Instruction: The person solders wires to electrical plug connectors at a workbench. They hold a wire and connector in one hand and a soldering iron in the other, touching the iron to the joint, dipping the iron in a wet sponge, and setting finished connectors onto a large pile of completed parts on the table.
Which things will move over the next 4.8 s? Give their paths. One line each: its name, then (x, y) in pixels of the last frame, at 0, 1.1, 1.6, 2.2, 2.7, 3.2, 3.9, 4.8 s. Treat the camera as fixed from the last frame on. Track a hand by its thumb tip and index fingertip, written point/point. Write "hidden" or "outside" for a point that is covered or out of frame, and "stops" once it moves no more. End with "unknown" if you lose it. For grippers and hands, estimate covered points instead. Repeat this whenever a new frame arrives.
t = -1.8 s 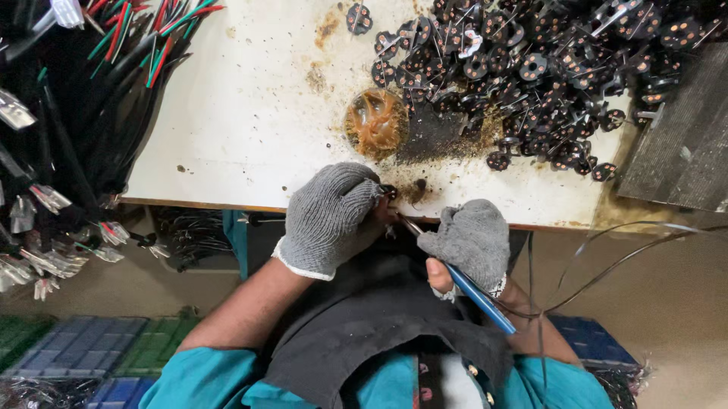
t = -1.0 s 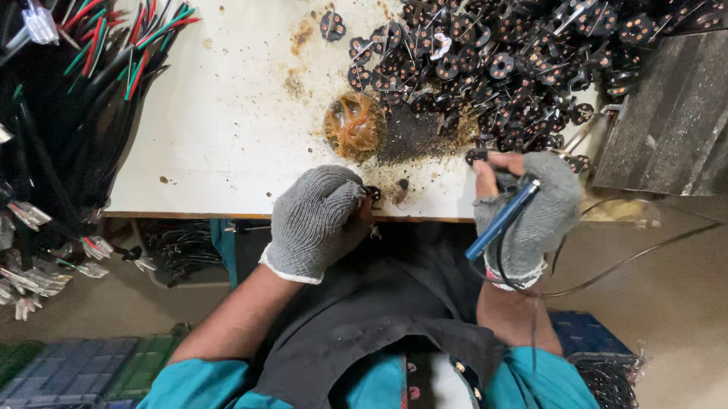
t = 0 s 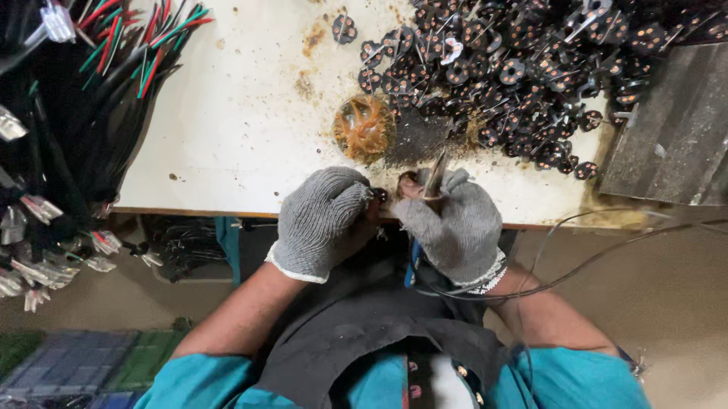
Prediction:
blue-handled soldering iron: (424, 222) (426, 235) (429, 219) (438, 211) (511, 252) (460, 254) (465, 234) (461, 242)
black cable with round connector attached: (346, 218) (299, 231) (303, 133) outside outside hidden hidden hidden
black cable with red and green wires: hidden hidden hidden hidden (355, 269) (337, 249) stops
left hand: (374, 204)/(366, 197) (325, 233)/(323, 201) (428, 99)/(479, 1) outside (318, 289)/(321, 259) (377, 252)/(370, 243) (376, 239)/(373, 233) (387, 243)/(375, 235)
right hand: (403, 208)/(403, 198) (410, 219)/(387, 199) (419, 208)/(411, 192) (398, 203)/(414, 202) (440, 233)/(445, 229) (413, 236)/(400, 229) (400, 226)/(411, 220) (404, 240)/(406, 230)

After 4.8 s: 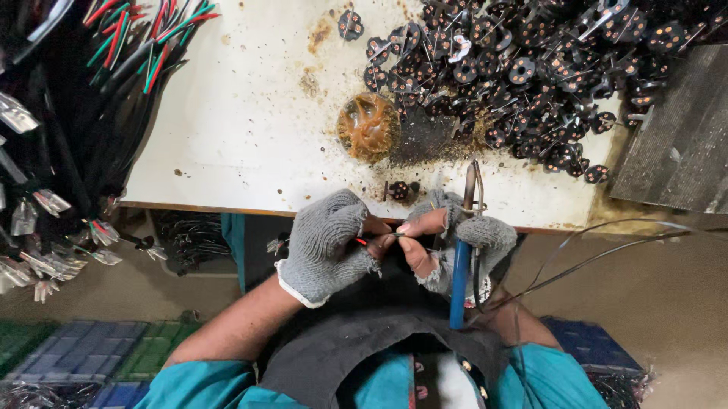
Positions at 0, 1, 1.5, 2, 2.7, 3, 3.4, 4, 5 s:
blue-handled soldering iron: (464, 244) (440, 217) (435, 228) (446, 265) (443, 268) (432, 275) (442, 271) (446, 265) (438, 264)
black cable with red and green wires: (336, 242) (274, 172) (319, 226) (330, 227) (329, 226) (328, 229) (327, 228) stops
left hand: (388, 243)/(376, 235) (337, 150)/(324, 151) (368, 226)/(362, 216) (377, 229)/(373, 206) (380, 216)/(370, 207) (377, 224)/(377, 207) (383, 218)/(371, 207) (390, 215)/(371, 203) (389, 217)/(376, 201)
right hand: (406, 240)/(409, 230) (407, 208)/(418, 208) (412, 227)/(417, 208) (415, 263)/(421, 239) (420, 265)/(421, 243) (407, 259)/(422, 272) (422, 262)/(417, 246) (424, 254)/(422, 238) (418, 250)/(419, 240)

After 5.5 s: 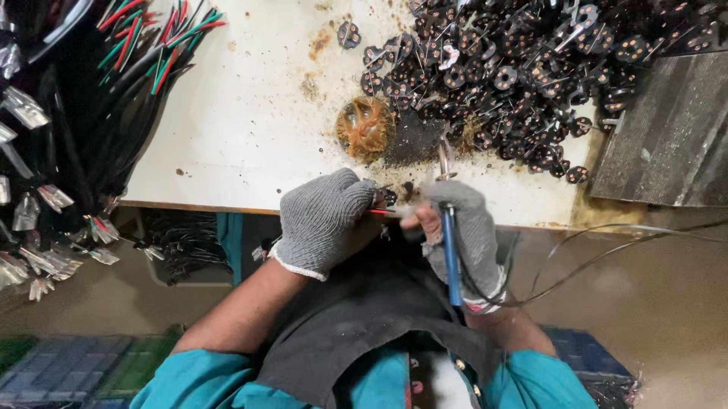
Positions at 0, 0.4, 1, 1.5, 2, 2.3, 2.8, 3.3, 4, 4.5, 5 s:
blue-handled soldering iron: (449, 224) (441, 219) (456, 228) (452, 231) (459, 237) (451, 216) (452, 219) (456, 238) (422, 221) (421, 219) (433, 263)
round black connector: (388, 197) (389, 197) (393, 204) (390, 195) (347, 186) (317, 107) (303, 117) (402, 223) (379, 198) stops
black cable with red and green wires: (328, 223) (327, 222) (329, 229) (330, 235) (310, 233) (275, 167) (272, 187) (333, 246) (324, 225) stops
left hand: (383, 218)/(370, 203) (382, 217)/(371, 202) (373, 228)/(373, 217) (379, 231)/(375, 221) (362, 212)/(343, 217) (331, 149)/(314, 148) (333, 163)/(314, 171) (385, 258)/(375, 252) (367, 218)/(362, 202) (373, 209)/(365, 198) (373, 207)/(365, 200)
right hand: (420, 205)/(427, 194) (401, 205)/(403, 192) (396, 220)/(408, 215) (399, 228)/(426, 211) (406, 223)/(413, 216) (412, 196)/(420, 197) (407, 198)/(419, 198) (394, 233)/(405, 211) (384, 209)/(400, 208) (384, 211)/(391, 199) (408, 249)/(409, 235)

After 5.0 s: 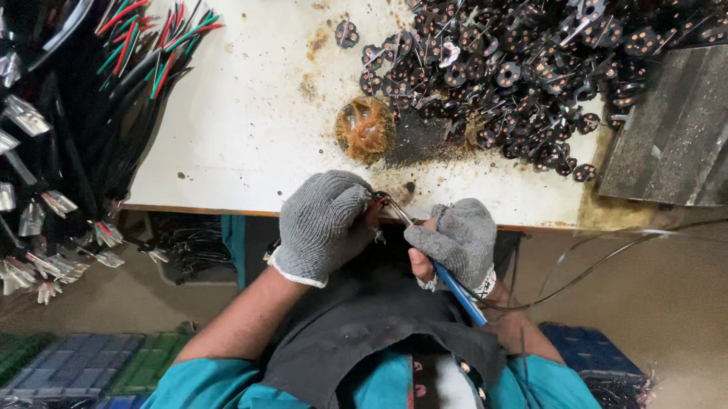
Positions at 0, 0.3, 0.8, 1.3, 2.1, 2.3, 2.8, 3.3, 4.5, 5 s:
blue-handled soldering iron: (436, 264) (432, 263) (432, 263) (440, 260) (430, 264) (435, 264) (444, 254) (452, 220) (451, 214) (420, 223)
right hand: (411, 249)/(412, 236) (409, 251)/(404, 235) (411, 252)/(406, 237) (416, 250)/(414, 234) (411, 248)/(407, 242) (411, 240)/(416, 240) (413, 248)/(421, 226) (407, 211)/(412, 201) (415, 202)/(417, 194) (402, 221)/(407, 203)

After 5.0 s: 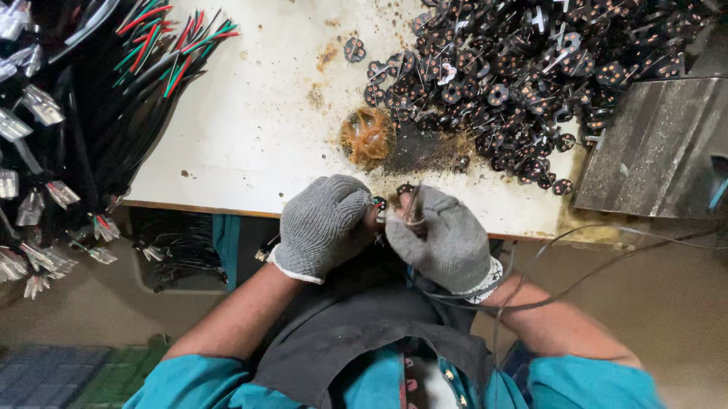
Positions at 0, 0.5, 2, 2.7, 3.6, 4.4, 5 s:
blue-handled soldering iron: (413, 229) (444, 225) (423, 221) (474, 241) (448, 234) (450, 232) (442, 223)
black cable with red and green wires: hidden hidden (124, 124) (349, 253) (332, 243) (331, 240) (284, 178)
left hand: (373, 213)/(363, 208) (365, 222)/(358, 210) (95, 128)/(60, 116) (332, 269)/(330, 256) (380, 241)/(376, 229) (379, 243)/(372, 236) (337, 164)/(322, 163)
right hand: (395, 227)/(401, 210) (402, 210)/(408, 194) (390, 207)/(395, 193) (404, 238)/(410, 222) (394, 238)/(410, 226) (395, 238)/(401, 232) (401, 204)/(418, 210)

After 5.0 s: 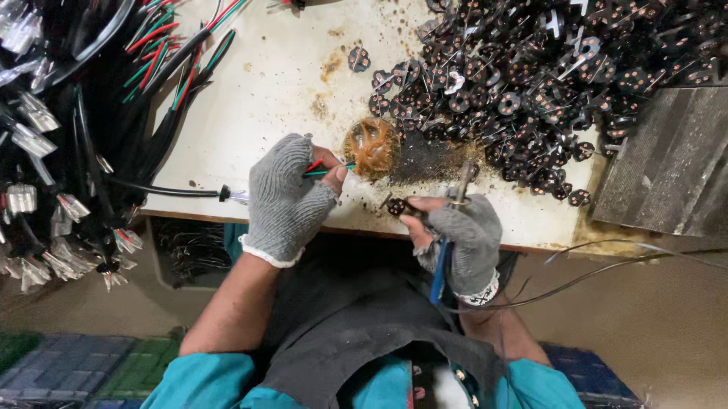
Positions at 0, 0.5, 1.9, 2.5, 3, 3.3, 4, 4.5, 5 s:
blue-handled soldering iron: (450, 234) (427, 237) (425, 280) (442, 286) (429, 282) (429, 284) (450, 245) (447, 248) (451, 257)
round black connector: (396, 207) (390, 212) (389, 214) (389, 214) (389, 214) (389, 214) (389, 214) (388, 217) (374, 202)
black cable with red and green wires: (290, 187) (298, 236) (331, 238) (330, 238) (330, 239) (330, 239) (330, 239) (331, 238) (323, 251)
left hand: (343, 173)/(328, 172) (354, 221)/(341, 220) (375, 237)/(372, 221) (377, 237)/(370, 222) (378, 237)/(371, 220) (375, 237)/(373, 221) (377, 234)/(373, 221) (382, 238)/(374, 222) (379, 256)/(375, 245)
right hand: (408, 214)/(425, 220) (390, 230)/(408, 230) (405, 263)/(416, 282) (420, 274)/(417, 260) (406, 267)/(424, 277) (413, 270)/(415, 266) (413, 239)/(413, 231) (407, 240)/(405, 222) (396, 249)/(397, 246)

